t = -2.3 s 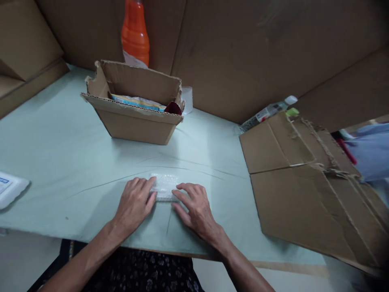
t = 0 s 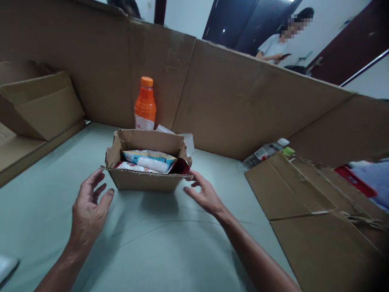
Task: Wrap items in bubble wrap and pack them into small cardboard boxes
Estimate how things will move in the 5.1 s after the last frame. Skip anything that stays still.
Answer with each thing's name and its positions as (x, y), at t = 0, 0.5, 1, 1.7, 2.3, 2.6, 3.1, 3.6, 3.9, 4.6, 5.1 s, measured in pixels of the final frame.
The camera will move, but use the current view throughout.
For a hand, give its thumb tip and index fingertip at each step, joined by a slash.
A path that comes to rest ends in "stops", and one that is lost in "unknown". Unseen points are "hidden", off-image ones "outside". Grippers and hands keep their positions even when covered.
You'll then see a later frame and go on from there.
small cardboard box with blue snack packet: (149, 164) (185, 193) (169, 196) (261, 193) (261, 190) (256, 180) stops
small cardboard box with red snack packet: (43, 104) (43, 104) (43, 104) (43, 104) (43, 104) (43, 104) (43, 104) (43, 104) (32, 99) (95, 148) (137, 183)
left hand: (113, 186)/(100, 169) (144, 205)/(140, 189) (158, 241)/(152, 226) (237, 212)/(237, 193) (239, 213)/(239, 191) (218, 240)/(226, 228) (131, 211)/(137, 199) (111, 200)/(117, 191) (111, 197)/(117, 191) (51, 181)/(48, 175) (90, 193)/(94, 184)
right hand: (186, 185)/(184, 170) (208, 226)/(206, 213) (202, 255)/(218, 198) (258, 224)/(291, 219) (254, 228)/(261, 216) (241, 230)/(235, 222) (214, 226)/(210, 216) (88, 168)/(82, 161) outside (99, 151)/(109, 159) (183, 209)/(182, 192)

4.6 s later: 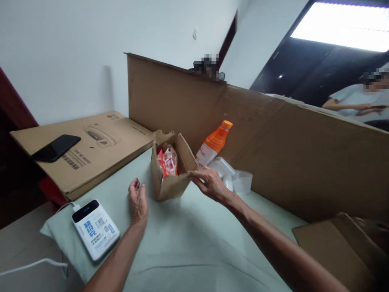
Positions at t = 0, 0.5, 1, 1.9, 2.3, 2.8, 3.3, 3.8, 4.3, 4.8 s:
small cardboard box with red snack packet: (171, 166) (200, 210) (202, 196) (210, 190) (217, 196) stops
bubble wrap strip: (222, 168) (222, 168) (222, 168) (234, 161) (282, 225) (239, 273) (216, 278) outside outside outside
left hand: (141, 183)/(137, 177) (169, 206)/(167, 197) (182, 208)/(173, 203) (182, 206)/(174, 201) (179, 204)/(171, 192) (223, 269)/(198, 234) (212, 272)/(194, 236) (217, 279)/(201, 236) outside/(179, 264) outside/(183, 270)
right hand: (190, 175)/(190, 182) (260, 265)/(250, 241) (226, 234)/(226, 214) (239, 177)/(236, 166) (305, 256)/(295, 241) outside outside/(234, 255) outside (220, 244)/(217, 227) (249, 209)/(242, 197)

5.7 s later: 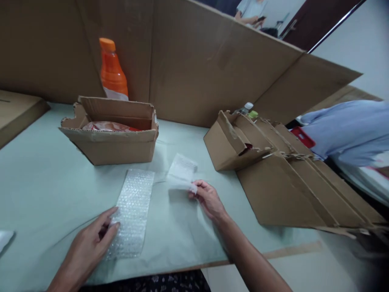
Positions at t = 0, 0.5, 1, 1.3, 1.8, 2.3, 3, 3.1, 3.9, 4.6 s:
bubble wrap strip: (131, 213) (132, 209) (132, 209) (132, 209) (134, 207) (136, 214) (165, 232) (164, 232) (168, 220) (171, 207)
bubble wrap strip: (182, 174) (167, 205) (170, 211) (173, 201) (171, 211) (171, 211) (171, 211) (171, 211) (173, 194) (174, 187)
left hand: (118, 221)/(118, 210) (148, 229)/(163, 215) (153, 238)/(169, 232) (156, 237)/(172, 229) (136, 245)/(138, 230) (111, 256)/(109, 249) (154, 279)/(149, 238) (153, 280)/(150, 240) (136, 280)/(137, 241) (161, 219)/(158, 198)
right hand: (192, 185)/(194, 187) (180, 224)/(177, 224) (181, 176)/(177, 176) (177, 171)/(172, 164) (160, 180)/(158, 174) (158, 181)/(154, 176) (179, 196)/(173, 184) (178, 196)/(174, 184) (178, 240)/(171, 240) (175, 234)/(170, 224)

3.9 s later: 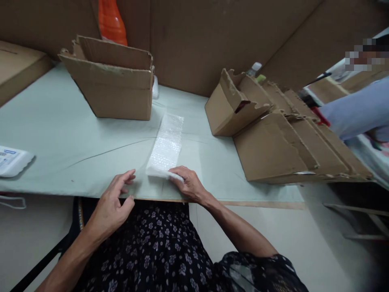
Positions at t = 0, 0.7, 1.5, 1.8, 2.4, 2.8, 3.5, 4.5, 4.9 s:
small cardboard box with red snack packet: (112, 83) (112, 83) (112, 83) (112, 83) (112, 83) (112, 83) (112, 83) (120, 81) (118, 75)
bubble wrap strip: (163, 159) (166, 154) (162, 159) (161, 157) (154, 162) (154, 173) (153, 159) (143, 56) (127, 98)
bubble wrap strip: (169, 140) (170, 137) (162, 145) (161, 146) (156, 158) (161, 165) (153, 157) (142, 54) (127, 97)
left hand: (134, 193)/(135, 171) (158, 159)/(155, 143) (156, 164)/(161, 151) (153, 154)/(153, 145) (156, 155)/(153, 149) (146, 156)/(151, 152) (150, 153)/(141, 143) (103, 97)/(109, 89) (103, 94)/(106, 83)
right hand: (171, 177)/(166, 177) (169, 173)/(166, 166) (171, 164)/(167, 158) (171, 162)/(169, 152) (162, 158)/(158, 153) (164, 148)/(162, 145) (156, 149)/(160, 149) (135, 41)/(137, 37) (129, 83)/(128, 87)

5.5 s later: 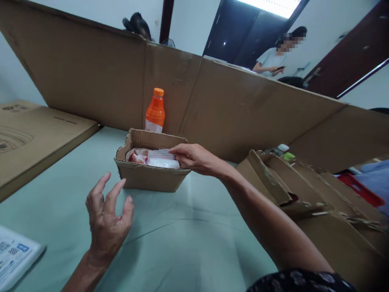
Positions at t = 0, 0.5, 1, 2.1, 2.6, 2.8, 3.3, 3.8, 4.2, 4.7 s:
small cardboard box with red snack packet: (153, 164) (153, 164) (153, 164) (146, 220) (259, 265) outside (323, 290) (321, 282) stops
bubble wrap strip: (163, 161) (151, 163) (324, 284) (324, 284) (324, 284) (324, 284) (324, 284) (324, 284) (316, 278) outside
bubble wrap strip: (163, 161) (151, 163) (324, 284) (324, 284) (324, 284) (324, 284) (324, 284) (324, 284) (316, 278) outside
left hand: (130, 195)/(126, 180) (134, 196)/(134, 182) (124, 182)/(108, 165) (100, 250)/(94, 228) (195, 271)/(184, 233) outside/(214, 270) outside/(289, 275) outside outside outside/(347, 271)
right hand: (175, 156)/(164, 153) (164, 168)/(156, 170) (205, 165)/(202, 160) (185, 284)/(205, 208) outside outside outside outside (329, 285)/(310, 256) unknown

